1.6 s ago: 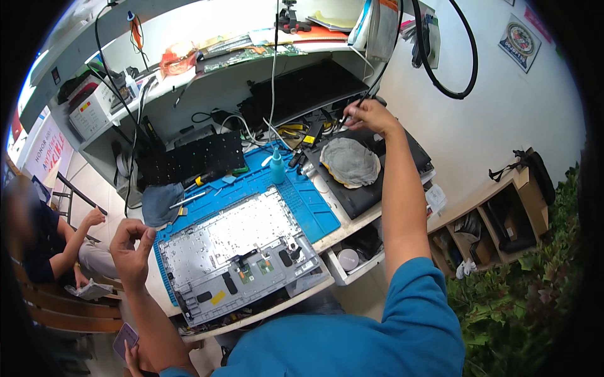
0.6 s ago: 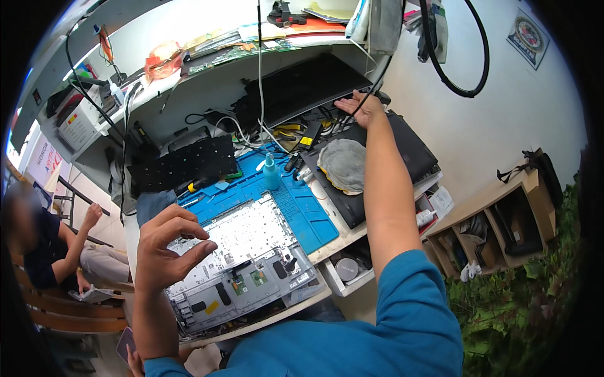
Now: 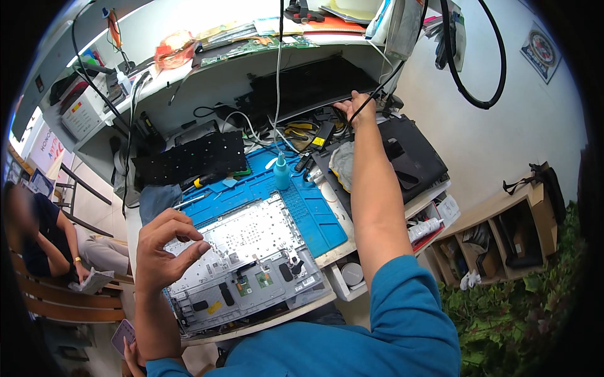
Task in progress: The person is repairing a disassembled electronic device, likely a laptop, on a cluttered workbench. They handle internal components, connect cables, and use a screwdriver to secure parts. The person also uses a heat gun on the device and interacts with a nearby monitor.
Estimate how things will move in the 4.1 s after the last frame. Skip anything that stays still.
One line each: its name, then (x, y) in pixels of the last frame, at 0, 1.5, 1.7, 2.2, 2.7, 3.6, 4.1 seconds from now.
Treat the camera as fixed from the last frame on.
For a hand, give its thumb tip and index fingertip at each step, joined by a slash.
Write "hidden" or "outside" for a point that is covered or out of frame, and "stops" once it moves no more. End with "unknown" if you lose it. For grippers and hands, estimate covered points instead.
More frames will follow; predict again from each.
black monitor panel: (312, 88) (301, 94) stops
left hand: (208, 246)/(198, 239) (188, 261)/(178, 253) (195, 265)/(184, 257) (351, 183)/(360, 165) (381, 126)/(374, 113) (383, 124)/(374, 106) (383, 125)/(373, 105)
right hand: (352, 90)/(350, 91) (373, 98)/(372, 92) (378, 98)/(374, 92) (364, 96)/(371, 97) (367, 97)/(372, 96) stops

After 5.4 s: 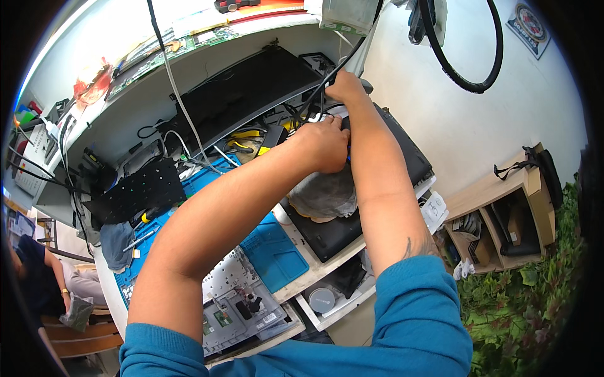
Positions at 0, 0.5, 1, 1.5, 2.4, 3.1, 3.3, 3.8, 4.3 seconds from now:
white charger adapter: (329, 89) (344, 80) (358, 132) (293, 216) (281, 230) stops
left hand: (336, 151)/(342, 132) (325, 167)/(328, 157) (234, 176)/(240, 168) (232, 200)/(239, 193) (169, 200)/(172, 189) (173, 206)/(176, 198) (176, 206)/(176, 197) (175, 213)/(177, 204) (178, 210)/(180, 202)
right hand: (329, 89)/(338, 80) (344, 89)/(353, 74) (348, 134)/(364, 112) (304, 218)/(292, 203) (335, 121)/(329, 117) (304, 125)/(302, 120) (303, 120)/(306, 120) (322, 99)/(325, 97) (323, 101)/(316, 100)

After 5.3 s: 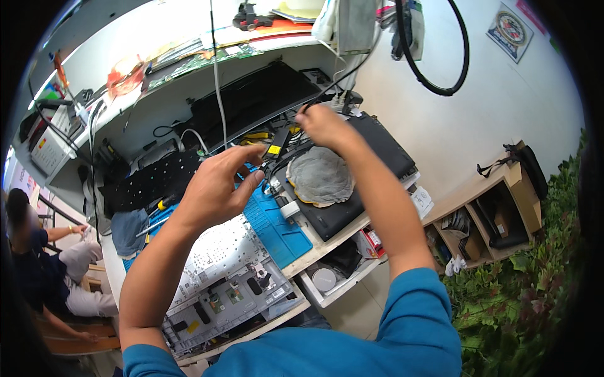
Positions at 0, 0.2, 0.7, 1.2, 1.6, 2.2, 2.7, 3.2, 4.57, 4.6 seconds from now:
thick black cable: (321, 94) (295, 88) (297, 82) (298, 86) (298, 86) (298, 87) (299, 92) (292, 88) stops
left hand: (260, 173)/(263, 148) (274, 138)/(270, 110) (276, 108)/(277, 104) (278, 112)/(279, 104) unknown
right hand: (298, 117)/(302, 120) (272, 141)/(276, 132) (340, 112)/(335, 103) (324, 118)/(326, 115) (323, 105)/(325, 109) (329, 100)/(325, 98) (333, 106)/(328, 101) (338, 84)/(336, 84) (338, 105)/(336, 105) (337, 104)/(336, 106)

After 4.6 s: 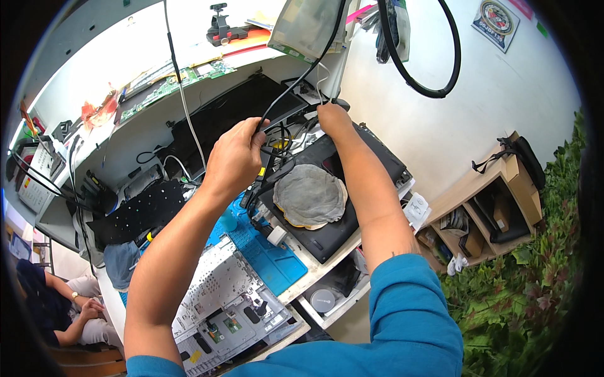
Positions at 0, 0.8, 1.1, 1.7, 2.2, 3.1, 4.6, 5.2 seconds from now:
thick black cable: (277, 100) (275, 102) (278, 105) (294, 105) stops
black power plug with cord: hidden (333, 121) (334, 121) hidden hidden (352, 114) (318, 104) (311, 105)
black laptop: (333, 192) (333, 192) (333, 192) (333, 187) (343, 186) (336, 197) (330, 193) (326, 193)
left hand: (262, 134)/(262, 122) (261, 137)/(261, 125) (264, 139)/(265, 124) (341, 256)/(337, 214) (354, 244)/(361, 196) (353, 244)/(357, 201) (348, 276)/(355, 239) (339, 283)/(347, 245)
right hand: (324, 114)/(323, 116) (336, 120)/(335, 119) (336, 120)/(344, 122) (353, 112)/(356, 129) (374, 117)/(364, 127) (348, 95)/(346, 97) (319, 103)/(324, 96) (315, 100)/(318, 96)

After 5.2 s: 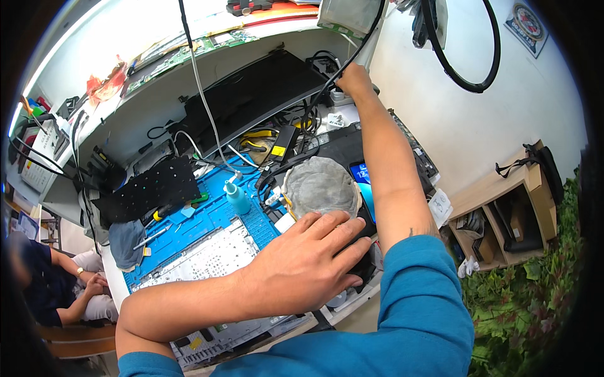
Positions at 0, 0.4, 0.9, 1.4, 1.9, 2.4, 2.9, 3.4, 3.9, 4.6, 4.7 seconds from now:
silver laptop keyboard chassis: (217, 273) (217, 273) (217, 273) (217, 273) (221, 280) (221, 277) (217, 278) (220, 282) (221, 283) (228, 282) (227, 283)
black laptop: (351, 181) (348, 183) (341, 195) stops
left hand: (356, 283)/(370, 243) (334, 306)/(354, 267) (123, 286)/(110, 265) (138, 300)/(135, 292) (142, 294)/(140, 286) (141, 297)/(134, 285) (129, 291)/(131, 280) (132, 300)/(130, 283) (130, 309)/(128, 288) (139, 305)/(135, 289) (138, 305)/(135, 289)
right hand: (342, 81)/(344, 76) (340, 85)/(347, 82) (350, 162)/(353, 149) (285, 268)/(284, 252) (264, 242)/(270, 232) (273, 236)/(276, 225) (270, 242)/(271, 227) (274, 241)/(273, 227) stops

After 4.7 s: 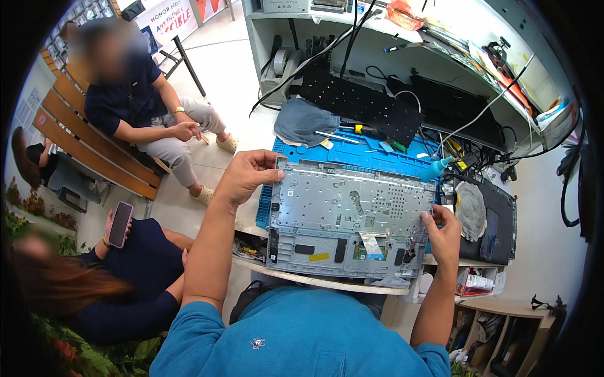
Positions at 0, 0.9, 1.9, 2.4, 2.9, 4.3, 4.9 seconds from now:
left hand: (283, 175)/(285, 161) (285, 174)/(288, 161) (285, 179)/(288, 169) (290, 173)/(291, 171) (290, 174)/(291, 174) (291, 174)/(288, 173) (290, 172)/(286, 170)
right hand: (425, 216)/(430, 208) (297, 176)/(307, 168) (304, 171)/(308, 168) (307, 167)/(312, 165) (307, 168)/(311, 166) (301, 173)/(305, 170) (303, 167)/(303, 162)

